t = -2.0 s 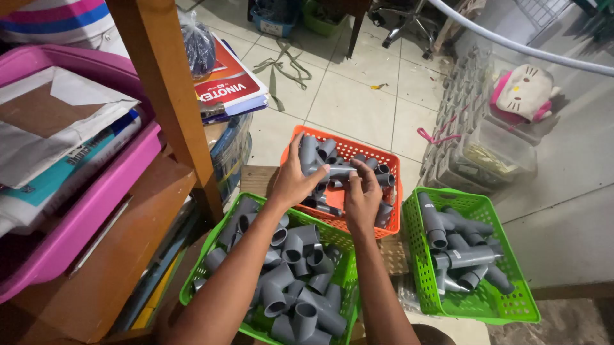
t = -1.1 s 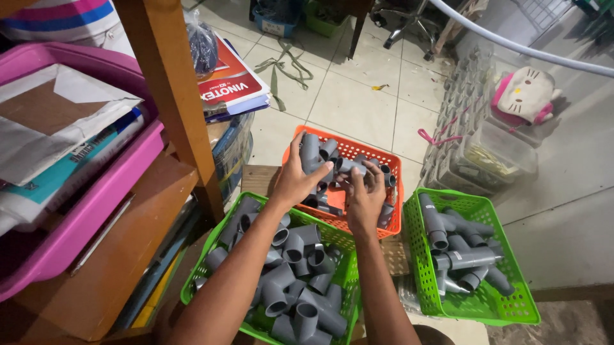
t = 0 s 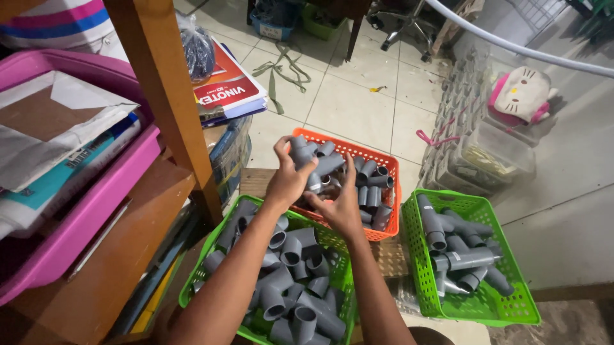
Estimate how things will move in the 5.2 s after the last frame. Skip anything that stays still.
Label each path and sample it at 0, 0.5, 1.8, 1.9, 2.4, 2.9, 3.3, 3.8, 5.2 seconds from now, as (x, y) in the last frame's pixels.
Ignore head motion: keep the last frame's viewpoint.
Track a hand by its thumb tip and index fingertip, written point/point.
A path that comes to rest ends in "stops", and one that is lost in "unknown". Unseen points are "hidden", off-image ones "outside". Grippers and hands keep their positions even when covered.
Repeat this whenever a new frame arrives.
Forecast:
gray PVC tee fitting: (309, 166) (325, 167) (319, 154) (320, 155) (319, 156) (322, 160) (328, 168) (328, 173) (491, 197)
short gray PVC pipe piece: (333, 161) (329, 145) (312, 130) (313, 131) (313, 132) (315, 135) (323, 141) (325, 147) (492, 170)
left hand: (316, 161)/(289, 137) (307, 154)/(295, 139) (309, 151)/(303, 133) (309, 149)/(303, 134) (306, 146)/(302, 134) (308, 150)/(304, 136) (314, 159)/(311, 141) (321, 165)/(317, 145) (328, 168)/(331, 161)
right hand: (307, 194)/(351, 154) (339, 185)/(344, 159) (316, 196)/(322, 183) (316, 195)/(323, 186) (318, 191)/(326, 184) (370, 180)/(369, 173) (374, 179)/(374, 169) (363, 176)/(361, 169) (463, 202)/(502, 191)

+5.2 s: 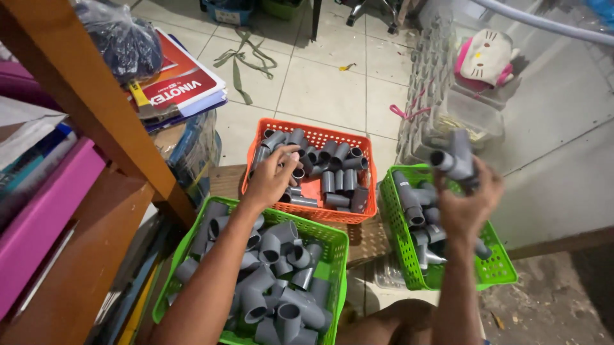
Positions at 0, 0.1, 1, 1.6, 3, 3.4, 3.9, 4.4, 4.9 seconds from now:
gray PVC tee fitting: (461, 167) (468, 173) (433, 178) stops
gray PVC tee fitting: (288, 324) (288, 324) (288, 324) (285, 327) (308, 180) (284, 148) (280, 151) (281, 151) (287, 159)
left hand: (295, 157)/(299, 149) (296, 158)/(300, 150) (280, 151)/(282, 146) (286, 155)/(294, 151) (275, 145)/(295, 152) (282, 146)/(276, 144) (278, 151)/(272, 142) (283, 153)/(274, 140) (301, 170)/(290, 145)
right hand: (435, 174)/(471, 159) (453, 182)/(486, 166) (293, 288)/(287, 256) outside/(278, 298) (329, 182)/(332, 175) (305, 167)/(305, 157) (292, 184)/(294, 172) (295, 183)/(297, 170) (330, 163)/(334, 146)

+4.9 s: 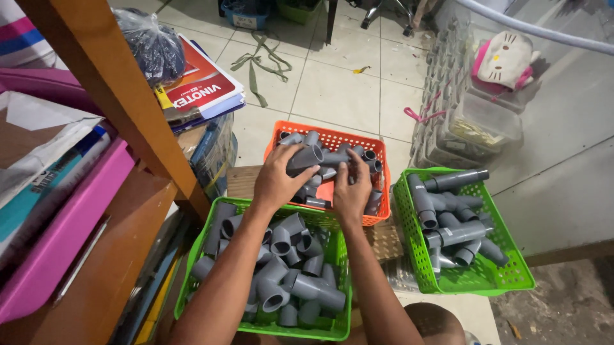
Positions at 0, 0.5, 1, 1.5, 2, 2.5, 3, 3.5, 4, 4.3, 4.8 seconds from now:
gray PVC tee fitting: (302, 161) (303, 163) (306, 171) (288, 153) (283, 154) (285, 154) (303, 164) (301, 162) (313, 175) (308, 167) (297, 156)
short gray PVC pipe piece: (335, 159) (332, 158) (326, 162) (284, 125) (276, 128) (276, 129) (299, 140) (282, 146) hidden hidden hidden
short gray PVC pipe piece: hidden hidden hidden hidden hidden (316, 171) (331, 164) (325, 149) (315, 150) (307, 141) (279, 134)
left hand: (316, 171)/(305, 147) (310, 175)/(307, 151) (318, 181)/(314, 156) (287, 146)/(278, 131) (281, 145)/(265, 119) (284, 146)/(265, 121) (313, 164)/(293, 130) (300, 152)/(277, 141) (318, 171)/(313, 140) (311, 160)/(298, 135) (289, 146)/(272, 125)
right hand: (344, 165)/(349, 148) (345, 165)/(348, 145) (331, 173)/(331, 145) (311, 178)/(306, 171) (295, 187)/(299, 184) (325, 162)/(326, 164) (342, 159)/(339, 163) (307, 181)/(344, 135) (329, 183)/(322, 142) (347, 167)/(335, 144) (309, 180)/(311, 174)

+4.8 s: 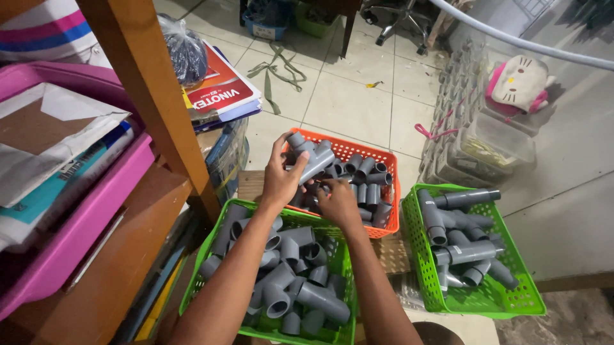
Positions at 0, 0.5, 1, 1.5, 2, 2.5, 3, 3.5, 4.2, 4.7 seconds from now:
gray PVC tee fitting: (313, 164) (314, 164) (315, 164) (321, 173) (319, 178) (315, 170) (315, 175) (316, 176) (322, 179) (372, 189)
short gray PVC pipe piece: (296, 142) (298, 142) (300, 143) (312, 151) (317, 156) (308, 148) (312, 157) (317, 158) (327, 163) (385, 171)
short gray PVC pipe piece: hidden hidden hidden (356, 169) (342, 179) (333, 163) hidden hidden hidden hidden
left hand: (305, 154)/(290, 133) (307, 156)/(292, 133) (306, 156)/(294, 136) (315, 167)/(307, 140) (318, 173)/(314, 147) (314, 162)/(302, 135) (328, 171)/(313, 143) (324, 176)/(317, 146) (333, 170)/(330, 147) (306, 155)/(318, 153)
right hand: (319, 189)/(322, 183) (314, 188)/(317, 179) (308, 192)/(308, 184) (361, 173)/(372, 160) (354, 176)/(353, 159) (311, 189)/(338, 152) (296, 210)/(334, 149) (299, 211)/(329, 150) (300, 211)/(336, 151) (338, 211)/(401, 162)

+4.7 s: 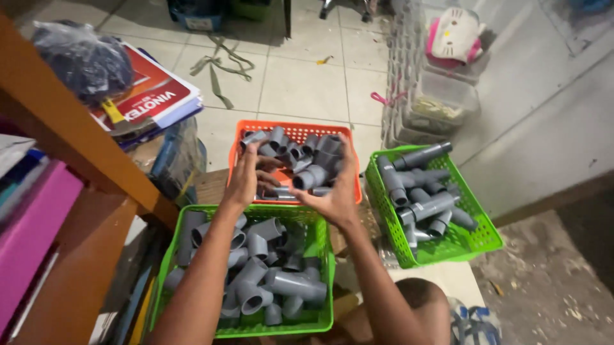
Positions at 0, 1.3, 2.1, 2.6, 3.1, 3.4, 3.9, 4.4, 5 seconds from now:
gray PVC tee fitting: (321, 167) hidden (437, 250) stops
gray PVC tee fitting: (296, 285) (296, 285) (294, 227) (265, 153) (256, 152) (252, 153) (251, 153) (249, 156) (257, 159)
left hand: (251, 145)/(266, 140) (257, 149)/(269, 144) (257, 149)/(275, 152) (272, 150)/(269, 161) (257, 141)/(251, 145) (247, 140)/(251, 143) (241, 137)/(247, 148) (243, 138)/(249, 142) (253, 145)/(251, 139)
right hand: (293, 195)/(344, 134) (403, 241)/(405, 217) (292, 241)/(294, 210) (270, 171)/(278, 161) (266, 180)/(273, 169) (262, 178)/(272, 162) (264, 172)/(271, 152) (264, 177)/(275, 156) (285, 155)/(291, 152)

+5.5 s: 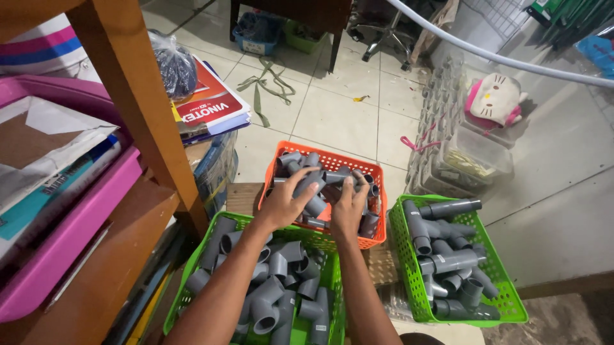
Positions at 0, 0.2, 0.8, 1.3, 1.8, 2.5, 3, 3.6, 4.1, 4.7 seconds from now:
gray PVC tee fitting: (308, 190) (310, 193) (310, 197) (303, 185) (287, 175) (287, 176) (296, 186) stops
short gray PVC pipe piece: (337, 178) (337, 179) (332, 180) (311, 164) (281, 146) (281, 149) (292, 159) stops
left hand: (315, 187)/(318, 171) (316, 189)/(320, 177) (317, 194)/(317, 181) (303, 176)/(308, 157) (279, 161)/(271, 141) (284, 163)/(272, 142) (295, 176)/(280, 151) (302, 177)/(287, 155) (295, 175)/(276, 151) (300, 176)/(281, 153)
right hand: (351, 179)/(357, 172) (353, 179)/(348, 170) (349, 178)/(343, 168) (341, 180)/(335, 167) (292, 205)/(298, 193) (294, 204)/(298, 201) (337, 179)/(338, 179) (343, 179)/(334, 171) (329, 181)/(338, 170) (339, 179)/(344, 170)

